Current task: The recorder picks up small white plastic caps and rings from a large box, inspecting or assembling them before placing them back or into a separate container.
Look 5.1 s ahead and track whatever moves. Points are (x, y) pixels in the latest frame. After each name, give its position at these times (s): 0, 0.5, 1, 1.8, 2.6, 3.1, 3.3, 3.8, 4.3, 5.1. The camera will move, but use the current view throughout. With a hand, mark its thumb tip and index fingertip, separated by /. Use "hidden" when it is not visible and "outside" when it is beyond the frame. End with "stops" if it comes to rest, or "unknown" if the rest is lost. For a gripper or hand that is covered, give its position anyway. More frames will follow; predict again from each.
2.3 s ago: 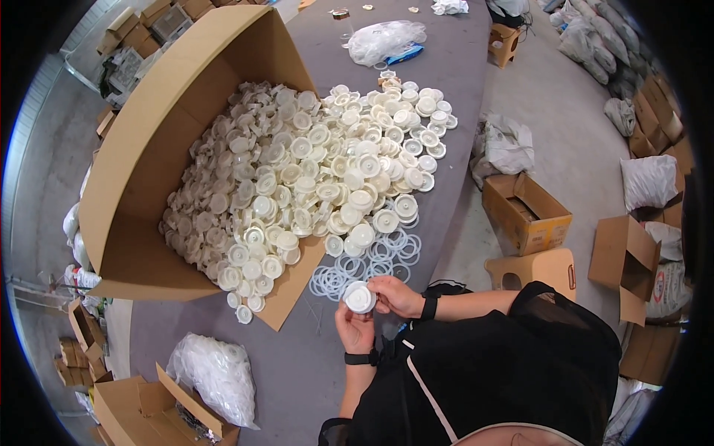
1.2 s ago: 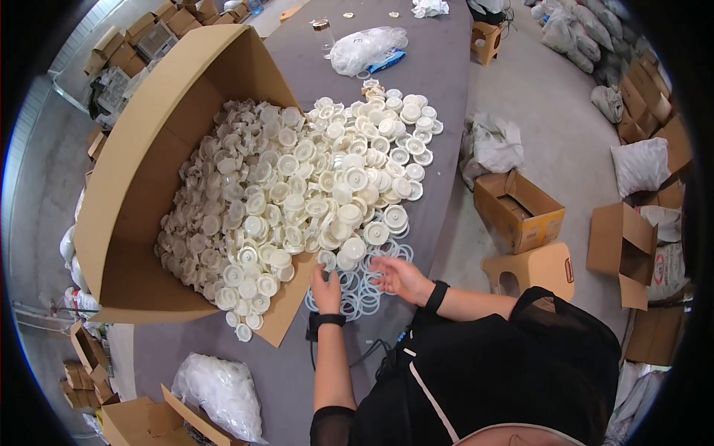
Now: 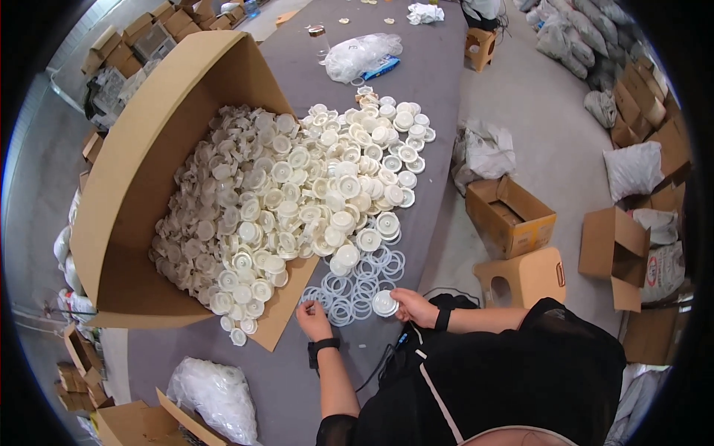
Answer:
white plastic cap: (385, 303) (382, 286) (385, 259) (352, 284) (337, 287) (350, 305) (360, 315) (337, 224) hidden hidden
translucent sealing ring: (310, 298) (354, 294) (382, 277) (350, 295) (339, 296) (351, 306) (362, 315) hidden hidden hidden
left hand: (316, 304)/(311, 305) (354, 301)/(349, 299) (387, 282)/(383, 279) (354, 301)/(356, 299) (335, 303)/(331, 303) (330, 307)/(331, 297) (338, 303)/(340, 298) (306, 289)/(299, 286) (300, 301)/(285, 291) (249, 328)/(242, 328)
right hand: (391, 294)/(387, 300) (388, 285)/(384, 288) (390, 268)/(385, 269) (357, 293)/(354, 286) (355, 290)/(348, 289) (357, 285)/(354, 302) (355, 296)/(361, 313) (365, 219)/(354, 227) (364, 275)/(360, 283) (368, 284)/(367, 285)

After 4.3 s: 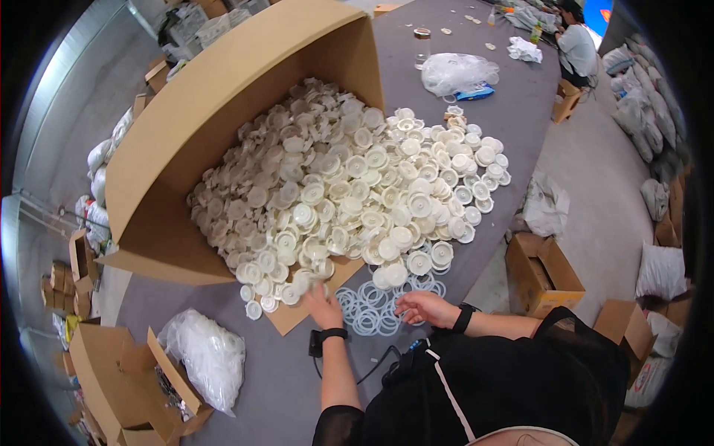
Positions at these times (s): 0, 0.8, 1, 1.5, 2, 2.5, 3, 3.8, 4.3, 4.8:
white plastic cap: hidden (399, 308) (404, 307) (393, 317) (401, 312) (390, 309) (387, 311) (387, 311) (391, 332) (390, 343)
white plastic cap: (253, 310) (253, 310) (254, 310) (305, 312) (321, 329) stops
translucent sealing ring: hidden hidden hidden hidden (327, 319) (382, 327) (380, 324) (386, 315) (390, 334) (390, 344)
left hand: (330, 296)/(320, 282) (269, 304)/(261, 301) (263, 311)/(254, 307) (328, 308)/(321, 304) (327, 310)/(323, 310) (386, 325)/(385, 321) (382, 329)/(380, 325) (377, 325)/(369, 318) (371, 328)/(375, 322) (375, 325)/(379, 328)
right hand: (407, 296)/(398, 302) (405, 306)/(403, 305) (414, 304)/(413, 304) (402, 311)/(402, 314) (411, 308)/(407, 309) (400, 312)/(396, 312) (400, 317)/(395, 314) (397, 321)/(395, 318) (402, 322)/(393, 332) (394, 328)/(395, 339)

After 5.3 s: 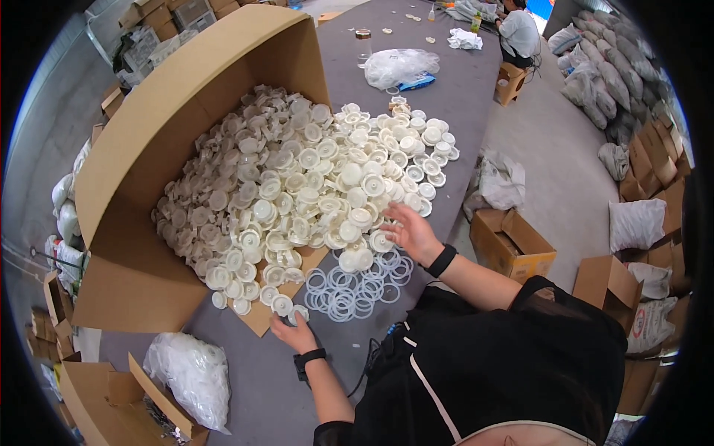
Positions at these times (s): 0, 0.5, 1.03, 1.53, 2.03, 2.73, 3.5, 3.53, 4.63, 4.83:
white plastic cap: (298, 316) (333, 300) (359, 286) (356, 278) (359, 279) (361, 296) (361, 314) (360, 314) hidden hidden
white plastic cap: (282, 304) (282, 304) (282, 304) (282, 304) (282, 304) (282, 304) (282, 304) (282, 304) (352, 279) (368, 278)
translucent sealing ring: hidden hidden (315, 282) (347, 294) (357, 291) (359, 298) (361, 315) (360, 315) hidden hidden
left hand: (296, 315)/(277, 313) (334, 299)/(329, 295) (313, 289)/(308, 291) (337, 294)/(337, 293) (350, 294)/(352, 296) (343, 302)/(347, 294) (339, 301)/(344, 305) (337, 301)/(343, 304) (343, 291)/(332, 283) (325, 287)/(317, 282)
right hand: (400, 208)/(388, 208) (356, 298)/(351, 282) (363, 284)/(362, 288) (365, 282)/(360, 282) (369, 288)/(365, 286) (374, 286)/(371, 295) (360, 298)/(360, 309) (360, 297)/(359, 308) (353, 280)/(353, 286) (361, 273)/(363, 283)

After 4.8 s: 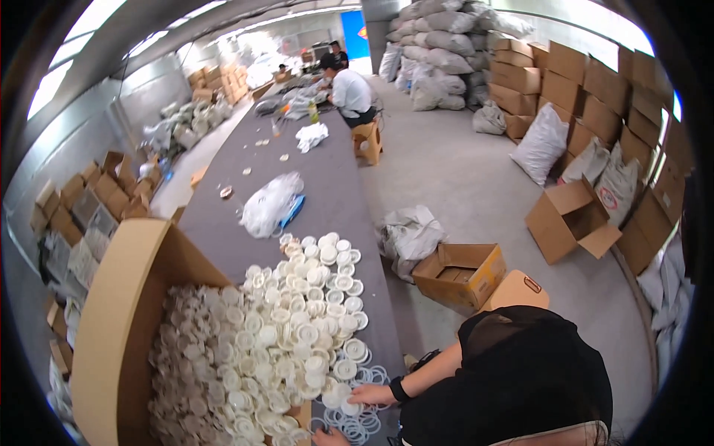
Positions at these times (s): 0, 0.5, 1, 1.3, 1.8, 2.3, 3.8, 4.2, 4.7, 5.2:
white plastic cap: (351, 405) (349, 404) (341, 408) (346, 408) (344, 409) (342, 419) (320, 383) hidden hidden hidden
white plastic cap: hidden hidden hidden hidden hidden hidden outside outside (361, 424) (360, 417)
translucent sealing ring: (319, 426) (333, 421) (349, 415) (349, 415) (348, 414) (346, 421) hidden hidden hidden hidden
left hand: (329, 424)/(320, 424) (323, 424)/(316, 423) (358, 416)/(351, 418) (361, 417)/(353, 417) (353, 421)/(344, 421) (331, 430)/(338, 422) (340, 436)/(329, 435) outside (326, 437)/(326, 438) (322, 441)/(318, 445)
right hand: (348, 400)/(355, 405) (351, 401)/(351, 406) (352, 413)/(352, 413) (355, 414)/(355, 415) (352, 409)/(351, 411) (351, 414)/(350, 425) (331, 380)/(327, 380) (341, 374)/(337, 377) (356, 419)/(360, 421) (352, 412)/(360, 415)

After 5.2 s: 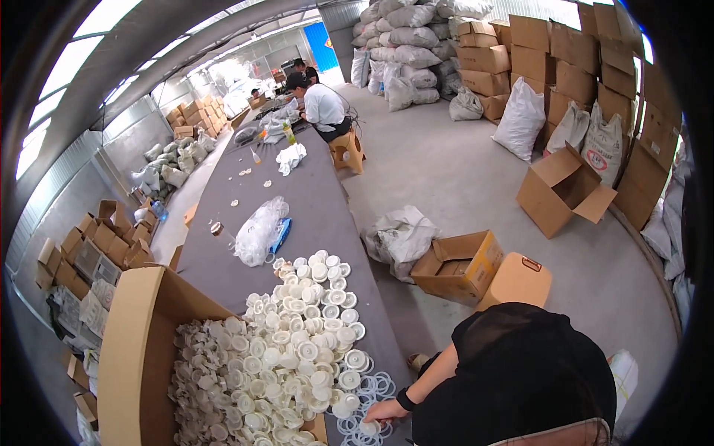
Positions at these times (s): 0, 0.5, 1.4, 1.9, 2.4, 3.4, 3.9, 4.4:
white plastic cap: (370, 425) (367, 427) (347, 428) (351, 436) (367, 439) hidden hidden hidden
white plastic cap: hidden hidden hidden outside outside (372, 426) (372, 420) (362, 421)
translucent sealing ring: (353, 441) (364, 433) (350, 435) (355, 436) (372, 438) hidden hidden hidden
translucent sealing ring: hidden hidden hidden hidden hidden (349, 445) outside (362, 433)
left hand: outside (367, 434)/(360, 434) (352, 440)/(351, 434) (337, 445)/(346, 440) (349, 437)/(357, 436) (349, 443)/(346, 445) outside (368, 435)/(362, 433)
right hand: (363, 421)/(371, 423) (360, 425)/(366, 428) (357, 430)/(358, 431) (351, 422)/(359, 432) (353, 430)/(368, 433) (369, 421)/(370, 422) (371, 415)/(373, 419) (365, 419)/(365, 420)

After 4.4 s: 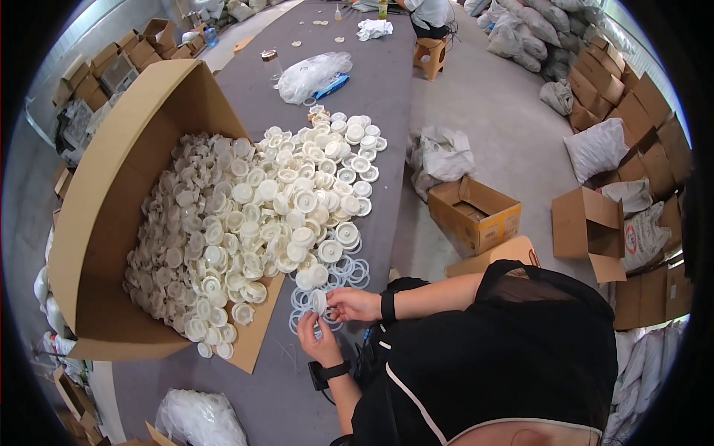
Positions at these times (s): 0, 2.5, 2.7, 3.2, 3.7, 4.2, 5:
white plastic cap: (319, 302) (272, 201) hidden hidden hidden hidden hidden
white plastic cap: hidden hidden hidden hidden (315, 308) (321, 306) (325, 293)
left hand: (320, 321)/(316, 315) (219, 339)/(215, 334) (217, 347)/(197, 353) (241, 339)/(223, 340) (283, 329)/(271, 325) unknown
right hand: (327, 302)/(325, 303) (300, 215)/(293, 218) (308, 248)/(304, 254) (292, 297)/(291, 302) (311, 305)/(318, 311) (318, 299)/(320, 308) (323, 298)/(327, 303)

